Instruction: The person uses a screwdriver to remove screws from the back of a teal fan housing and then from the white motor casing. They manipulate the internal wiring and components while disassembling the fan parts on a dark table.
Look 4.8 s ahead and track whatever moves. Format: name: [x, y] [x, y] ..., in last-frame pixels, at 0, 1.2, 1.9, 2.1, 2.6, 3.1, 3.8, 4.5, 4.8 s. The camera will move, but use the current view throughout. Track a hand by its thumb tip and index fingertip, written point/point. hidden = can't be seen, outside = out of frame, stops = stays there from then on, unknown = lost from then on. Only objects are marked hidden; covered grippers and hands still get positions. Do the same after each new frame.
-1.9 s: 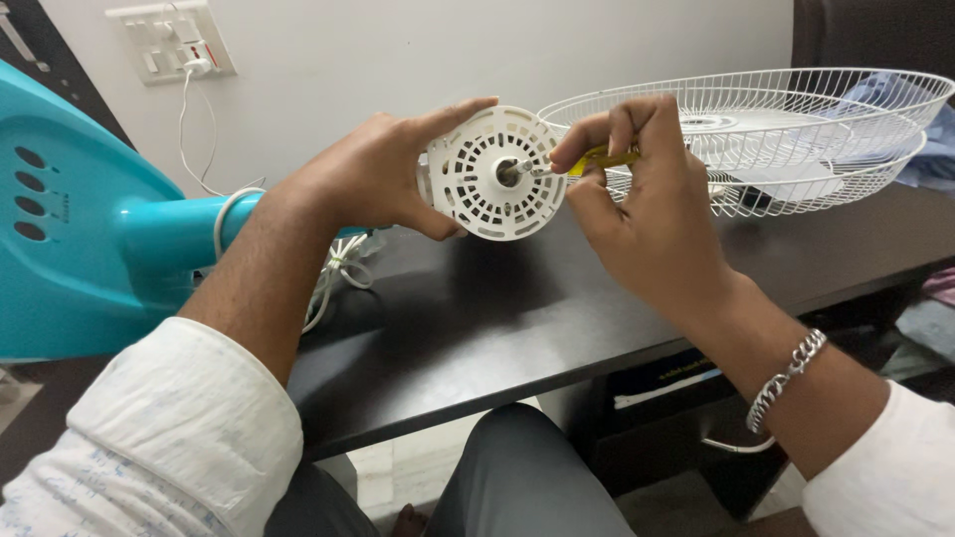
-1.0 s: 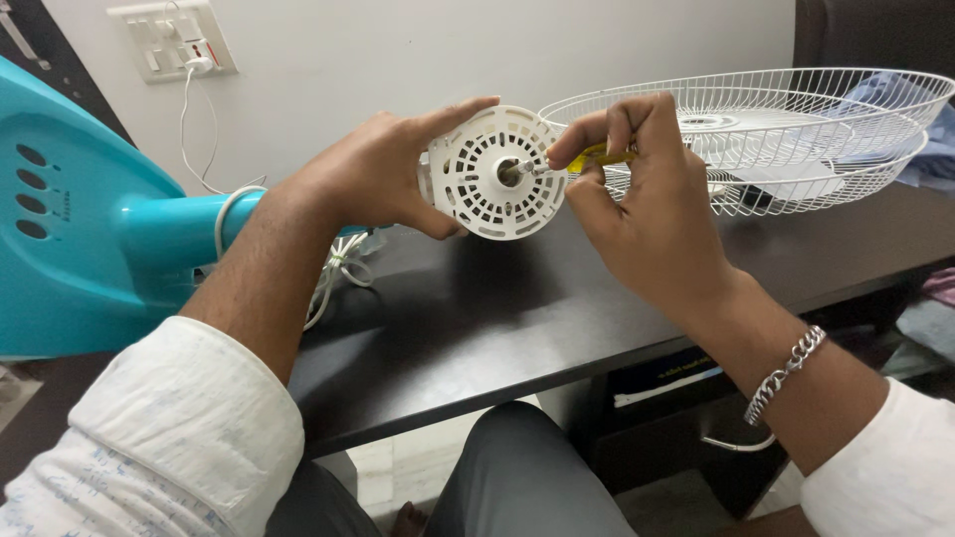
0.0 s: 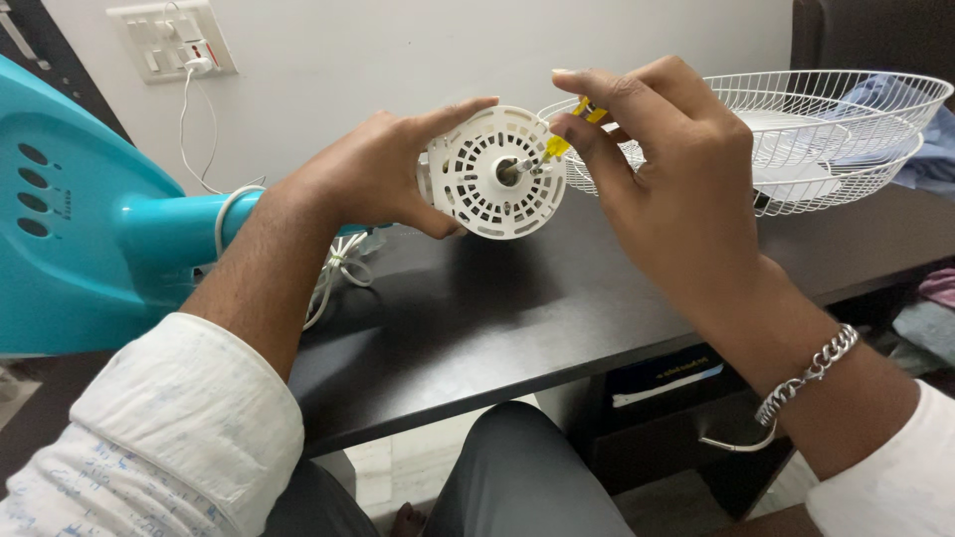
yellow screwdriver: [564, 137] [559, 136] [569, 144] [568, 145] [575, 137] [566, 142] [577, 135] [586, 162] [578, 148]
right hand: [558, 127]/[563, 82] [565, 117]/[553, 65] [566, 122]/[566, 63] [572, 133]/[571, 77] [579, 127]/[579, 75] [560, 126]/[566, 93] [588, 126]/[596, 58] [574, 140]/[588, 85] [598, 119]/[609, 99]

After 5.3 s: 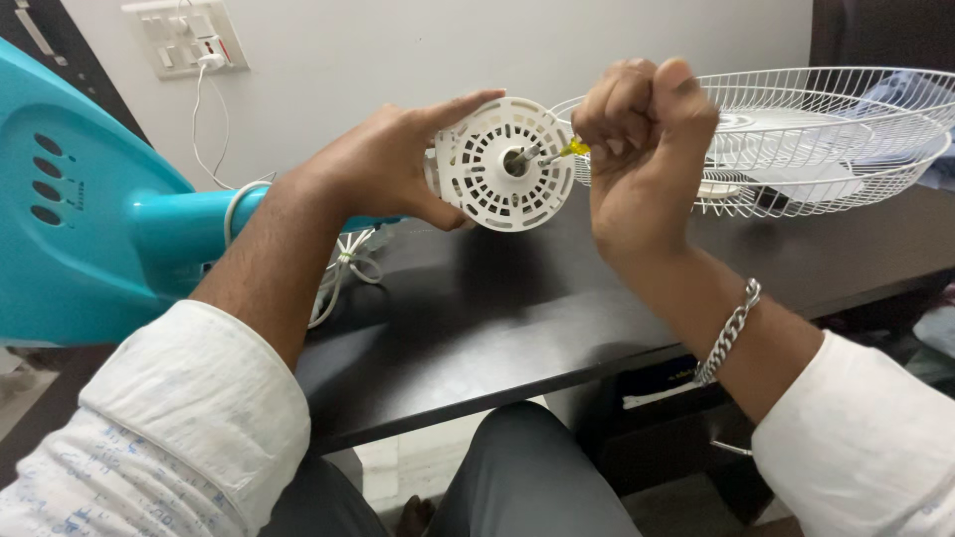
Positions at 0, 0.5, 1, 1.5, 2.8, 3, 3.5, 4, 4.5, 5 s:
yellow screwdriver: [577, 146] [573, 144] [568, 143] [587, 124] [580, 137] [561, 151] [584, 138] [585, 125] [587, 129] [581, 139]
right hand: [686, 63]/[639, 151] [635, 89]/[596, 155] [658, 39]/[642, 115] [640, 68]/[612, 90] [539, 146]/[573, 121] [522, 170]/[549, 136] [593, 126]/[592, 93] [604, 111]/[611, 54] [589, 122]/[604, 69] [571, 153]/[573, 94]

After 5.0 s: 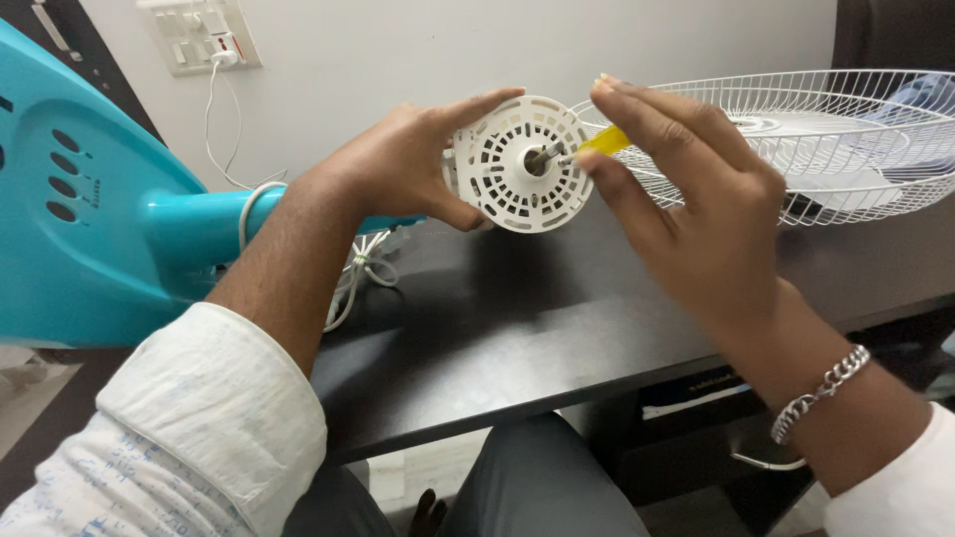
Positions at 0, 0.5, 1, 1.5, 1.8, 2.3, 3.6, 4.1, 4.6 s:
yellow screwdriver: [603, 143] [603, 140] [602, 127] [608, 127] [618, 141] [611, 142] [621, 117] [621, 134] [623, 123]
right hand: [592, 157]/[596, 98] [610, 140]/[603, 79] [612, 109]/[614, 50] [616, 114]/[631, 47] [626, 122]/[636, 67] [616, 121]/[624, 60] [622, 117]/[635, 47] [642, 112]/[638, 35] [594, 122]/[653, 26]

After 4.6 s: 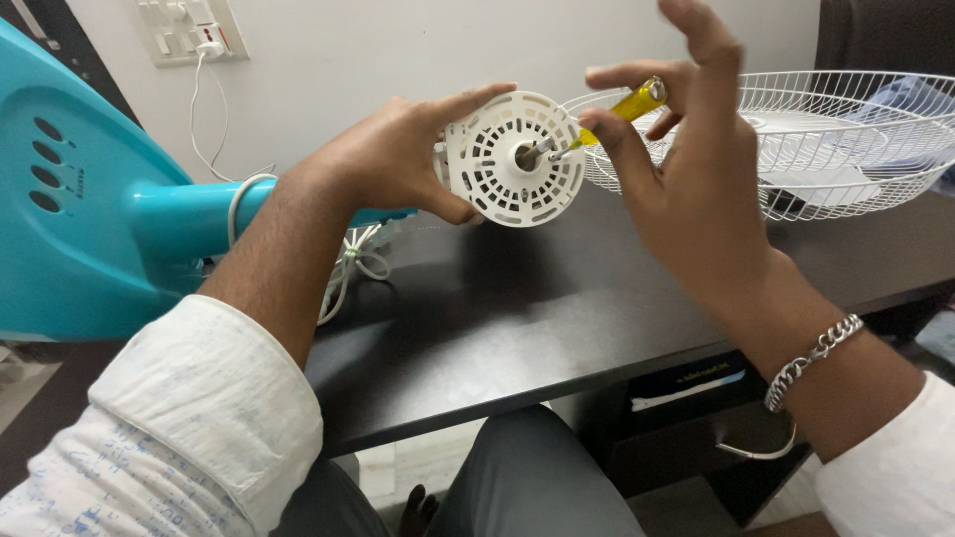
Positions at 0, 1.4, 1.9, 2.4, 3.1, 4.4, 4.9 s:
teal table fan with white motor casing: [249, 210] [250, 210] [252, 211] [249, 213] [255, 211] [244, 215] [320, 216]
yellow screwdriver: [612, 118] [594, 121] [609, 119] [607, 133] [610, 150] [607, 142] [590, 170]
small metal screw: [554, 157] [555, 155] [556, 158] [554, 160] [556, 164] [554, 157] [562, 101]
left hand: [462, 220]/[515, 83] [461, 219]/[515, 83] [461, 220]/[515, 85] [458, 220]/[514, 86] [458, 220]/[517, 88] [457, 218]/[511, 81] [465, 182]/[483, 85]
right hand: [584, 117]/[642, 21] [591, 111]/[602, 38] [572, 131]/[599, 51] [624, 124]/[627, 70] [551, 181]/[567, 169] [553, 173]/[570, 152] [532, 235]/[561, 108]

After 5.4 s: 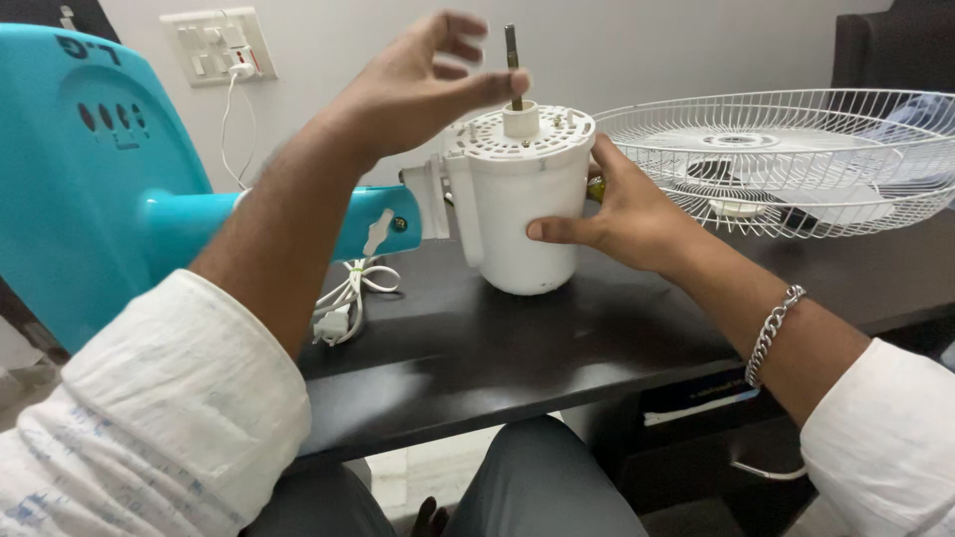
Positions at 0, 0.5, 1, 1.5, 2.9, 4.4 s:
teal table fan with white motor casing: [351, 222] [241, 222] [244, 215] [250, 215] [339, 233] [325, 241]
yellow screwdriver: [595, 188] [591, 190] [618, 163] [646, 112] [647, 91] [652, 124]
left hand: [514, 85]/[477, 26] [545, 128]/[547, 110] [543, 118]/[539, 102] [555, 123]/[553, 111] [552, 118]/[568, 106] [538, 118]/[533, 107]
right hand: [526, 239]/[559, 141] [524, 235]/[556, 148] [550, 165]/[572, 98] [590, 115]/[583, 109] [590, 122]/[588, 118] [582, 146]/[579, 130]

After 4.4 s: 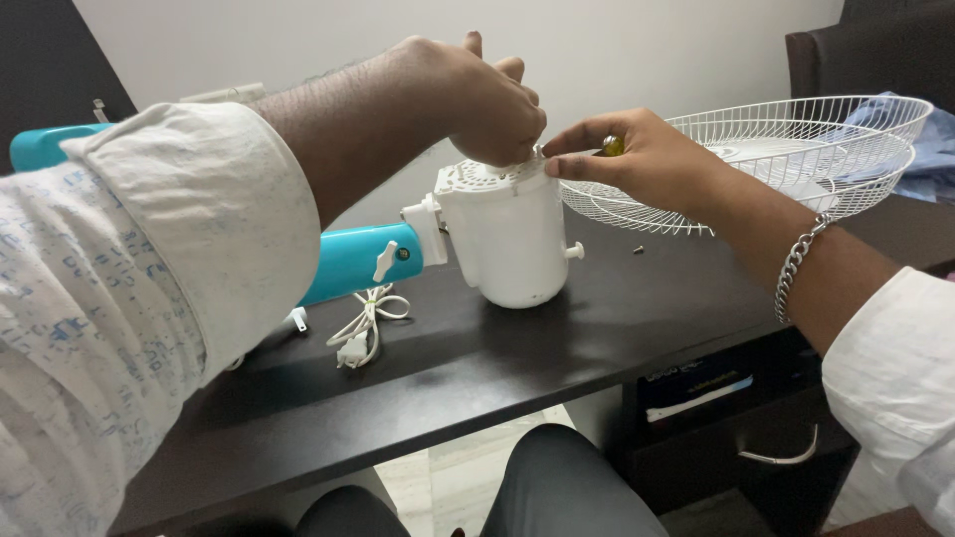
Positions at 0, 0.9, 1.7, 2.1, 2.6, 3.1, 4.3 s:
yellow screwdriver: [612, 146] [604, 159] [604, 168] [607, 167] [666, 199] [772, 224] hidden
small metal screw: [537, 151] [533, 154] [531, 156] [537, 157] [627, 78] [700, 160] [635, 254]
left hand: [514, 151]/[509, 142] [520, 156]/[511, 147] [516, 159]/[525, 154] [534, 149]/[516, 141] [627, 59]/[617, 59] [694, 162]/[686, 163] [374, 154]/[363, 154]
right hand: [553, 171]/[551, 158] [548, 194]/[549, 156] [548, 202]/[545, 159] [544, 180]/[549, 161] [624, 90]/[600, 113] [713, 152]/[691, 159] [647, 262]/[643, 254]

